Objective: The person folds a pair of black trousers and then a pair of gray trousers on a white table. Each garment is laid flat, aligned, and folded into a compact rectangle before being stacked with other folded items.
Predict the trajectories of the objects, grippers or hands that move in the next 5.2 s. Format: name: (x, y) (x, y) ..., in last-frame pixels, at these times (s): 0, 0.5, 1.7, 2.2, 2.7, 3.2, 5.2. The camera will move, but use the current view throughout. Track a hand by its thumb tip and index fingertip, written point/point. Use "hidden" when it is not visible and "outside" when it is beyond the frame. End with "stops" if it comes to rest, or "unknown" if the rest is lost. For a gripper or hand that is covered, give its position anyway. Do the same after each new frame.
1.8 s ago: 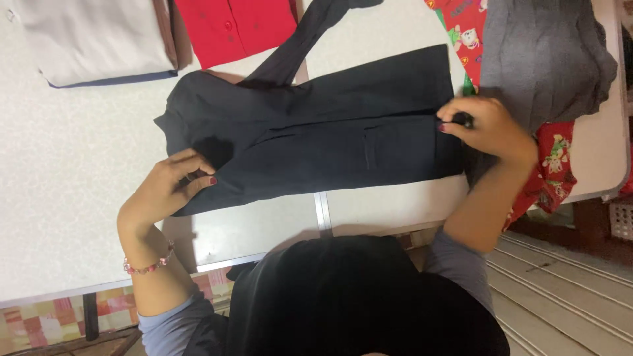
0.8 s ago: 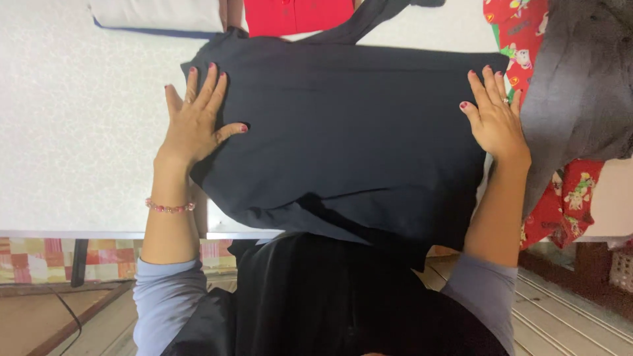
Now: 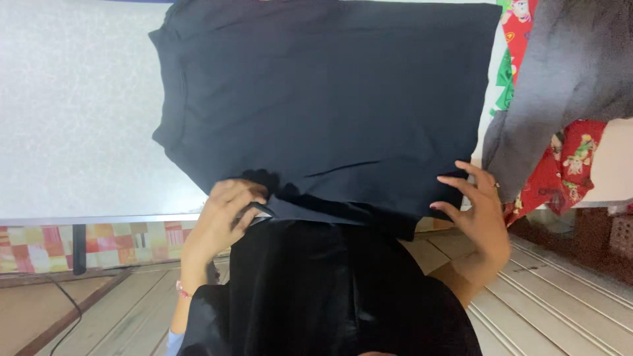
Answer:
black long-sleeved top: (326, 109) (323, 113) (328, 78) stops
left hand: (264, 211)/(264, 201) (224, 202)/(228, 191) (210, 142)/(188, 119) (179, 121)/(178, 119) (177, 116)/(178, 123) (182, 118)/(177, 125) (188, 124)/(177, 131)
right hand: (433, 208)/(439, 179) (453, 200)/(450, 197) (379, 200)/(384, 184) (487, 84)/(487, 67) (488, 96)/(497, 99) (473, 91)/(487, 89) (409, 20)/outside

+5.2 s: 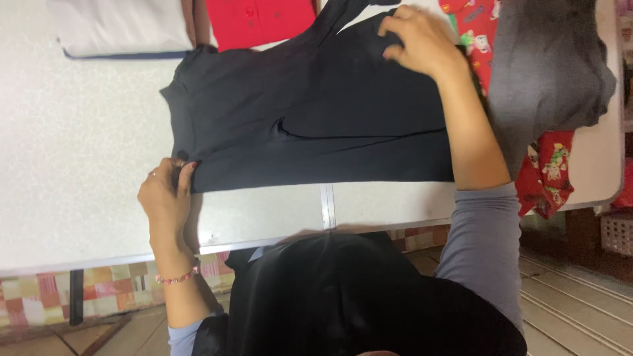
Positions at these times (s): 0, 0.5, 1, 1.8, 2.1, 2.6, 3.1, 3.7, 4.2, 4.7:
black long-sleeved top: (321, 114) (317, 115) (317, 115) (326, 114) (329, 128) (330, 127) (333, 127) (329, 130) (326, 127) (332, 125)
left hand: (193, 163)/(183, 170) (192, 161)/(183, 169) (187, 164)/(183, 168) (193, 172)/(190, 170) (205, 193)/(200, 187) (210, 78)/(225, 58) (225, 68)/(216, 60) (224, 71)/(224, 79) (214, 34)/(212, 42) (221, 30)/(197, 35)

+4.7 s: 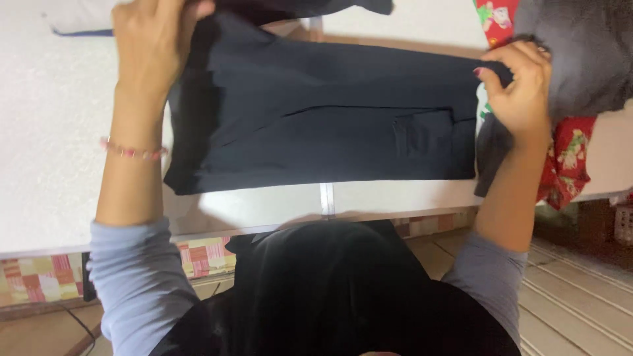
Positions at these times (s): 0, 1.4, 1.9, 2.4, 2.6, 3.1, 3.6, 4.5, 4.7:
black long-sleeved top: (326, 111) (318, 137) (319, 136) (323, 139) (320, 137) (325, 138) (334, 122) (329, 117) (323, 125)
left hand: (203, 6)/(177, 12) (218, 143)/(213, 142) (214, 149)/(213, 145) (210, 135)/(203, 136) (208, 122)/(201, 126) (206, 114)/(162, 83) (212, 119)/(185, 119) (205, 135)/(193, 125) (194, 145)/(156, 123)

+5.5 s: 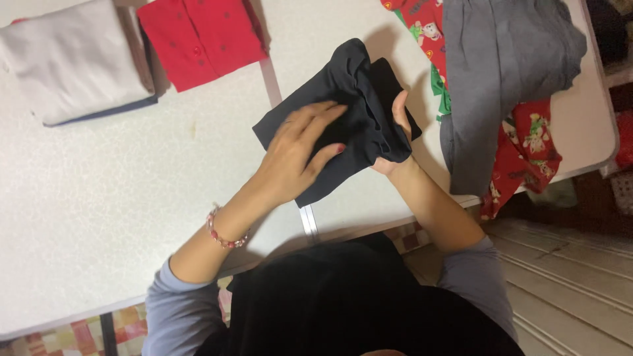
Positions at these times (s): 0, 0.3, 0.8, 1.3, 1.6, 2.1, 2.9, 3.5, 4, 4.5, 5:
black long-sleeved top: (336, 121) (335, 124) (333, 129) (329, 131) (335, 132) (330, 131) (345, 119) (336, 118) (321, 123) (327, 37) (302, 153)
left hand: (345, 147)/(345, 107) (337, 189)/(325, 129) (338, 190)/(325, 129) (261, 121)/(261, 127) (269, 128)/(268, 130) (276, 149)/(271, 149) (318, 118)/(298, 103) (313, 109)/(297, 96) (302, 90)/(301, 86) (278, 74)/(265, 44) (266, 180)/(277, 182)
right hand: (405, 97)/(353, 90) (415, 94)/(371, 82) (381, 113)/(381, 107) (374, 74)/(375, 70) (380, 74)/(380, 68) (356, 80)/(370, 70) (393, 85)/(419, 93) (355, 109)/(361, 92) (345, 91)/(349, 87) (367, 60)/(428, 5) (338, 189)/(328, 182)

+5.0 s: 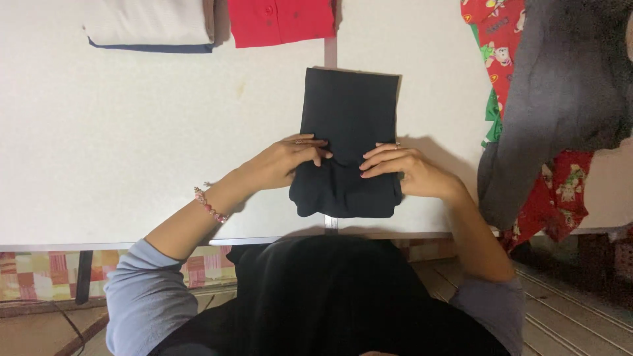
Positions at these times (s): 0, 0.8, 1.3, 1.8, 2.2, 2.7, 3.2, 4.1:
black long-sleeved top: (349, 143) (354, 119) (353, 122) outside outside outside outside outside
gray embroidered garment: (569, 84) (569, 84) (569, 84) (569, 84) (569, 84) (569, 84) (606, 84) (384, 126)
left hand: (306, 161)/(319, 166) (314, 117)/(305, 126) (317, 125)/(307, 126) outside outside outside outside (364, 76)/(340, 67)
right hand: (373, 188)/(365, 178) (388, 123)/(394, 112) (380, 122)/(389, 99) outside outside outside (574, 16)/outside (467, 115)/(450, 66)

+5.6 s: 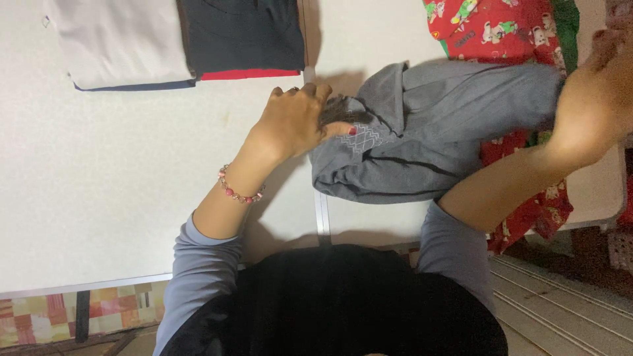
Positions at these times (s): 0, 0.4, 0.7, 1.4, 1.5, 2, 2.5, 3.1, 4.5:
gray embroidered garment: (420, 129) (408, 148) (383, 167) (363, 153) (361, 149) (306, 202) (307, 176) (334, 113) (305, 182)
left hand: (355, 132)/(324, 96) (326, 122)/(328, 126) (349, 131)/(336, 132) (320, 116)/(307, 101) (301, 116)/(281, 94) (186, 129)/(211, 130) (157, 145)/(173, 151) (318, 141)/(305, 136) (175, 152)/(173, 129)
right hand: (599, 38)/(588, 38) (402, 138)/(387, 75) (408, 106)/(385, 106) (410, 89)/(420, 87) (423, 74)/(430, 71) (414, 179)/(386, 143) (422, 127)/(419, 118) (435, 100)/(438, 64) (406, 130)/(406, 115)

